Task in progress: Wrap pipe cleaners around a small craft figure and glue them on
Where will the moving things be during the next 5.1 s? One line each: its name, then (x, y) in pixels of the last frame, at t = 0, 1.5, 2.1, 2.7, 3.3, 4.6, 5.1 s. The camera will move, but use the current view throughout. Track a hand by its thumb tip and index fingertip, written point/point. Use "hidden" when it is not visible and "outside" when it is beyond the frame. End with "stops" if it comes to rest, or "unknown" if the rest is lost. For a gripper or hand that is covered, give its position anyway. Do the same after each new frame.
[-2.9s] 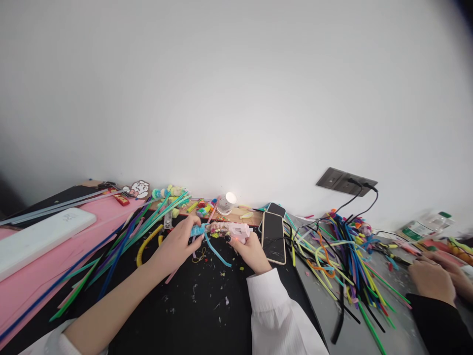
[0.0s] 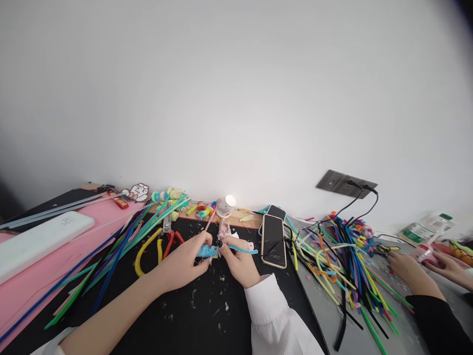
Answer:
left hand: (207, 258)/(210, 250) (209, 264)/(213, 254) (211, 245)/(212, 246) (210, 247)/(211, 243) (209, 247)/(211, 242) (213, 247)/(213, 244) (208, 240)/(209, 248)

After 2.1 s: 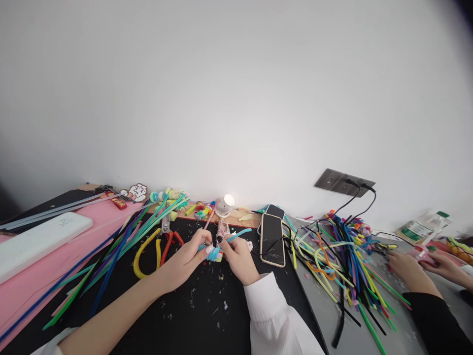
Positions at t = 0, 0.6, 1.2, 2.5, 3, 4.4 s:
left hand: (210, 244)/(211, 245) (208, 246)/(210, 243) (208, 246)/(210, 242) (211, 247)/(212, 243) (207, 239)/(208, 248) (199, 235)/(207, 234)
right hand: (220, 238)/(226, 254) (220, 235)/(226, 263) (220, 235)/(224, 264) (225, 237)/(222, 253) (227, 238)/(225, 253) (229, 238)/(225, 253)

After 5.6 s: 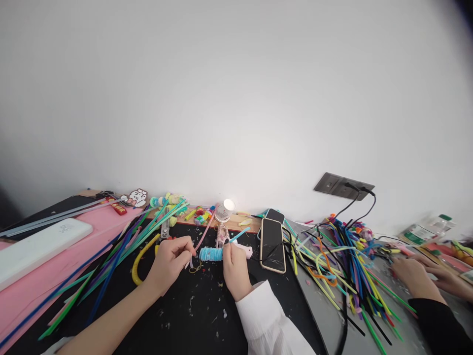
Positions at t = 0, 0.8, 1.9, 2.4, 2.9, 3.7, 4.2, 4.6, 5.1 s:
craft figure wrapped in light blue pipe cleaner: (211, 254) (212, 252) (212, 253) (212, 253) (212, 255) (205, 254) (205, 255) (206, 257) (201, 252)
left hand: (189, 254)/(189, 261) (191, 234)/(199, 238) (190, 232)/(188, 229) (194, 232)/(194, 243) (210, 248)/(210, 244) (212, 257)/(205, 254) (211, 258)/(203, 257) (212, 259)/(204, 257) (210, 253)/(199, 254)
right hand: (229, 244)/(224, 259) (230, 244)/(226, 259) (229, 243)/(226, 259) (230, 243)/(227, 260) (227, 244)/(224, 260) (221, 244)/(221, 259) (223, 242)/(220, 258) (224, 241)/(222, 241) (222, 242)/(222, 246)

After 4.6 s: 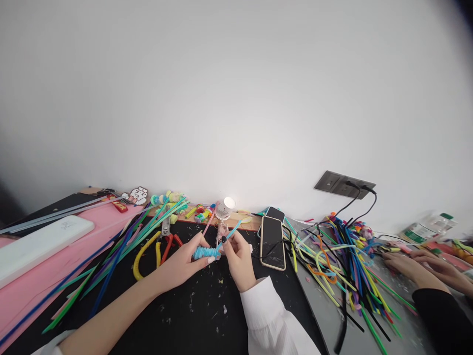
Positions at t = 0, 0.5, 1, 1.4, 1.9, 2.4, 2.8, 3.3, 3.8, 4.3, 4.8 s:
craft figure wrapped in light blue pipe cleaner: (206, 253) (201, 249) (191, 234) (189, 230) (192, 233) stops
pink hot glue gun: (223, 235) (223, 235) (223, 235) (223, 240) (238, 231) (229, 236) (230, 236) (232, 236) (232, 235) (233, 233) (224, 240)
left hand: (212, 256)/(205, 254) (210, 250)/(199, 251) (197, 234)/(187, 237) (195, 231)/(187, 231) (197, 233)/(190, 233) (195, 234)/(189, 233) (195, 234)/(189, 233) (196, 236)/(191, 235) stops
right hand: (224, 238)/(222, 238) (223, 239)/(222, 243) (217, 248)/(211, 242) (234, 254)/(233, 235) (231, 237)/(229, 226) (222, 245)/(218, 234) (222, 245)/(218, 234) (222, 244)/(220, 234) (224, 242)/(220, 231) (231, 239)/(228, 228) (232, 252)/(230, 231)

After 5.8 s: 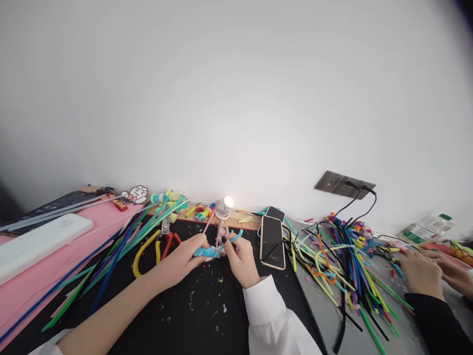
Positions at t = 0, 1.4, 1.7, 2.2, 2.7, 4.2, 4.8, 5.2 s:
left hand: (208, 254)/(204, 256) (213, 257)/(212, 248) (214, 260)/(212, 254) (214, 262)/(212, 253) (213, 263)/(209, 262) (213, 262)/(205, 261) (211, 262)/(205, 262) (212, 258)/(203, 258)
right hand: (225, 239)/(222, 251) (223, 239)/(225, 251) (223, 239)/(223, 251) (223, 239)/(223, 250) (222, 241)/(221, 251) (217, 244)/(219, 258) (215, 245)/(219, 257) (220, 243)/(222, 254)

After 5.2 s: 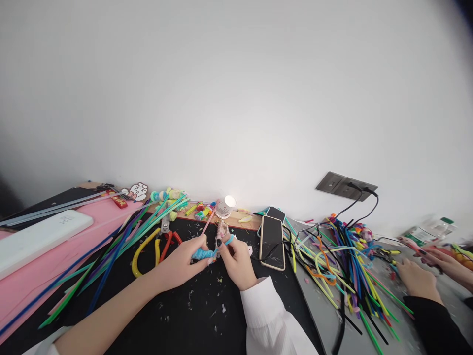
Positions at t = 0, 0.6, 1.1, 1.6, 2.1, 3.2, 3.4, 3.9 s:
craft figure wrapped in light blue pipe cleaner: (205, 254) (191, 236) (188, 229) (192, 232) (192, 233) (194, 235) stops
pink hot glue gun: (223, 234) (223, 234) (223, 240) (235, 232) (230, 235) (233, 235) stops
left hand: (212, 258)/(202, 258) (196, 234)/(188, 238) (193, 229)/(187, 231) (197, 233)/(191, 235) (196, 234)/(192, 235) (197, 236)/(195, 235) stops
right hand: (220, 243)/(222, 254) (214, 255)/(212, 264) (235, 251)/(232, 236) (229, 240)/(228, 233) (223, 244)/(220, 235) (226, 241)/(222, 235) (226, 241)/(222, 237) (232, 239)/(229, 233)

